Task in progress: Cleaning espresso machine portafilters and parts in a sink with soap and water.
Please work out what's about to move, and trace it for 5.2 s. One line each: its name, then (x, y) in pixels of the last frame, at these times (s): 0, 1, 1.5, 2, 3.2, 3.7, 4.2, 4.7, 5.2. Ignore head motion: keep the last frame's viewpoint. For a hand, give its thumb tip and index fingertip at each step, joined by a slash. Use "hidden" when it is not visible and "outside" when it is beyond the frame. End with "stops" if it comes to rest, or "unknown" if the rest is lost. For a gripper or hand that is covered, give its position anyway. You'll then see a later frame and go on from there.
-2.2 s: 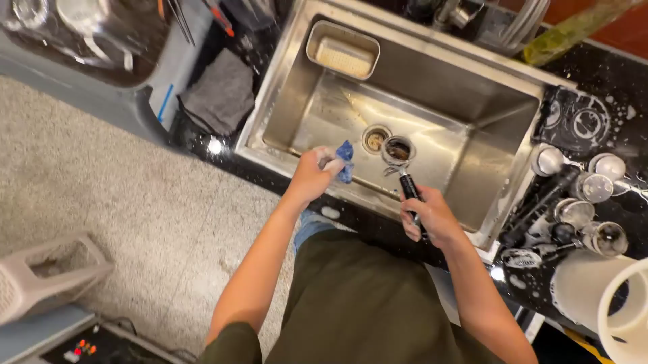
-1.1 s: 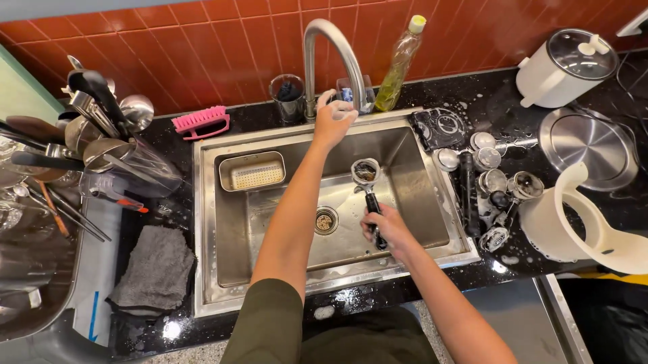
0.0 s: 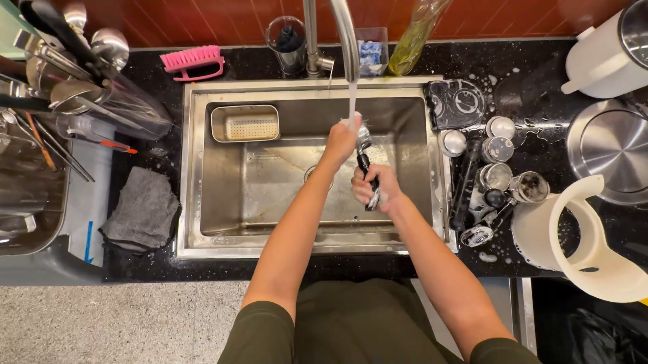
black-handled portafilter: (364, 163) (365, 143) (351, 141) (368, 145) (341, 143) (328, 137) (358, 137) (305, 146) (309, 146)
left hand: (357, 114)/(359, 131) (358, 124)/(355, 117) (359, 150)/(344, 122) (364, 155)/(360, 124) (330, 148)/(315, 112) (321, 131)/(299, 112) (355, 120)/(329, 99) (292, 148)/(277, 142) (299, 148)/(283, 143)
right hand: (369, 176)/(365, 177) (353, 160)/(354, 161) (349, 153)/(348, 145) (373, 154)/(378, 150) (337, 154)/(344, 148) (353, 120)/(353, 139) (391, 126)/(375, 155) (353, 114)/(339, 126) (341, 114)/(343, 130)

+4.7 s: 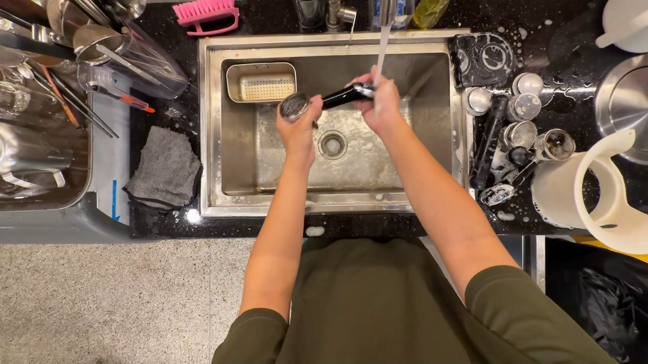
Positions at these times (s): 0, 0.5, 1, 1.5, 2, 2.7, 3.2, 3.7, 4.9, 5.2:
black-handled portafilter: (329, 100) (332, 101) (333, 106) (353, 99) (391, 102) (374, 131) (378, 133) (376, 126) (392, 107) (391, 108)
left hand: (318, 101)/(301, 96) (324, 102)/(306, 98) (329, 107)/(302, 87) (350, 89)/(327, 74) (357, 51)/(386, 52) (351, 90)/(368, 96) (353, 88)/(366, 95) (347, 87)/(367, 95) (378, 94)/(383, 80) (375, 91)/(370, 79)
right hand: (378, 66)/(364, 79) (365, 66)/(367, 84) (364, 75)/(361, 92) (378, 85)/(378, 107) (397, 121)/(406, 125) (403, 193)/(390, 164) (384, 267)/(345, 231) (445, 270)/(399, 225) (398, 123)/(404, 125) (395, 123)/(401, 125)

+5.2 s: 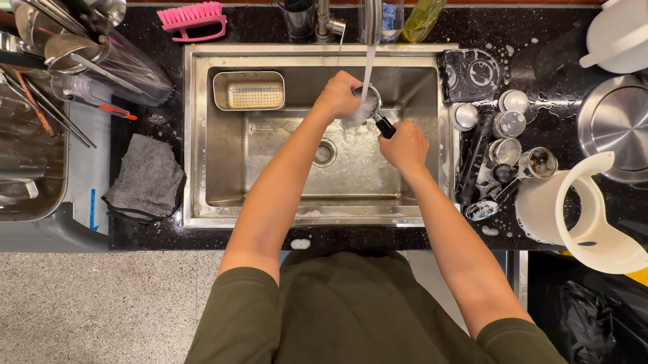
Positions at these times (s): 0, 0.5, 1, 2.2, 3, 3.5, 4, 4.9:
black-handled portafilter: (380, 119) (378, 120) (373, 123) (378, 121) (325, 120) (333, 132) (356, 126) (394, 105)
left hand: (365, 102)/(359, 90) (349, 67)/(386, 79) (333, 83)/(366, 91) (376, 107)/(374, 99) (339, 110)/(340, 117) (344, 134)/(340, 135) (364, 143)/(354, 147) (350, 78)/(369, 106)
right hand: (384, 135)/(390, 137) (373, 140)/(383, 150) (367, 143)/(377, 156) (368, 141)/(378, 154) (373, 126)/(352, 142) (360, 92)/(355, 87) (391, 86)/(371, 92) (451, 61)/(426, 68)

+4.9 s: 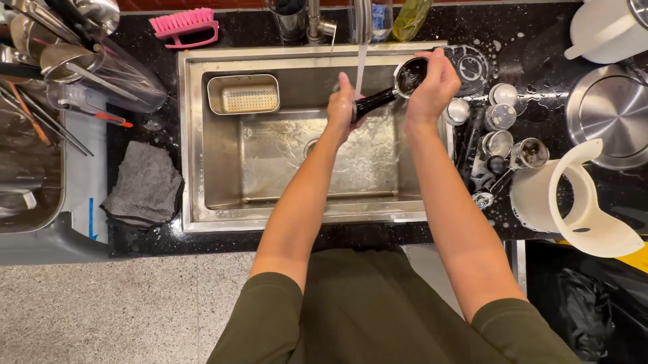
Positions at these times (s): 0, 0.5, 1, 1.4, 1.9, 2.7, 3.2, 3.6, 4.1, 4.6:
black-handled portafilter: (387, 97) (342, 100) (338, 116) (340, 113) (333, 118) (341, 117) (359, 143) (370, 159) (379, 156) (358, 163)
metal faucet handle: (328, 29) (328, 29) (328, 29) (328, 29) (328, 29) (328, 29) (328, 29) (328, 29) (340, 15) (316, 26)
left hand: (343, 74)/(363, 100) (325, 100)/(315, 113) (314, 112)/(318, 148) (321, 119)/(315, 139) (313, 117)/(310, 138) (327, 126)/(336, 145) (346, 145)/(356, 169) (341, 46)/(343, 48) (341, 6)/(347, 12) (321, 189)/(325, 190)
right hand: (440, 51)/(416, 59) (381, 59)/(362, 68) (377, 65)/(350, 73) (384, 70)/(348, 77) (369, 74)/(350, 77) (373, 92)/(348, 91) (370, 122)/(359, 115) (378, 136)/(364, 133) (387, 131)/(370, 134) (357, 129)/(351, 140)

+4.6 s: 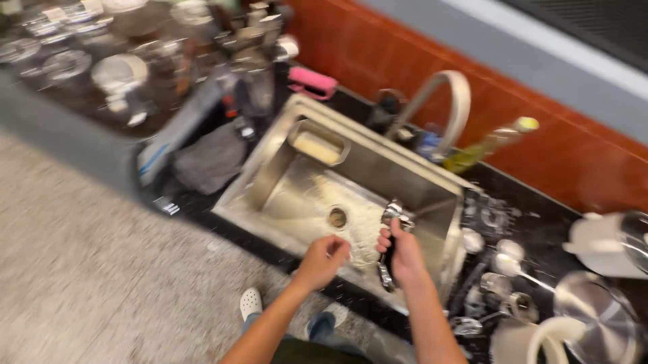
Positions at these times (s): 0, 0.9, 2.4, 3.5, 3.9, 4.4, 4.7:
black-handled portafilter: (390, 241) outside outside outside hidden hidden hidden
left hand: (346, 246)/(348, 250) outside outside outside outside (21, 334)/(43, 326) outside
right hand: (396, 217)/(386, 223) outside outside outside outside outside/(36, 363) outside

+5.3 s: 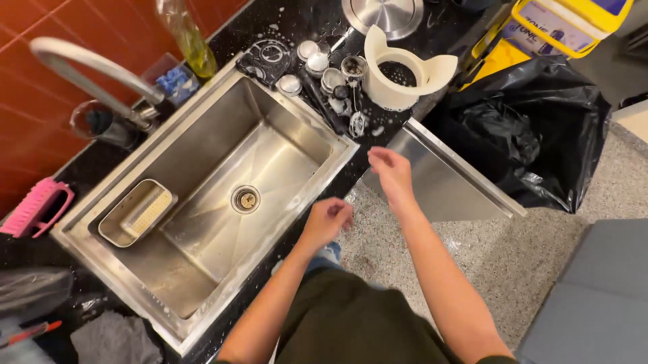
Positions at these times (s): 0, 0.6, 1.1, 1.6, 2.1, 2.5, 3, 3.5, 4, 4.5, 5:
black-handled portafilter: (355, 93) (359, 84) (334, 92) (240, 158) (233, 147) (236, 147) (240, 143) (236, 143) (238, 143) (219, 139) (189, 139)
left hand: (351, 208)/(352, 210) (348, 148)/(348, 153) (334, 148)/(336, 151) (183, 128)/(182, 132) (192, 126)/(189, 120) (196, 130)/(220, 125) (202, 128)/(216, 133) (213, 136)/(216, 136) (196, 128)/(215, 126) (192, 124)/(183, 110) (189, 138)/(147, 130)
right hand: (371, 158)/(370, 151) (356, 106)/(360, 109) (338, 124)/(339, 119) (259, 176)/(263, 175) (252, 164)/(256, 163) (255, 165)/(259, 163) (248, 153)/(252, 155) (253, 153)/(261, 148) (251, 155)/(262, 154) (220, 153)/(224, 151) (210, 153)/(220, 146)

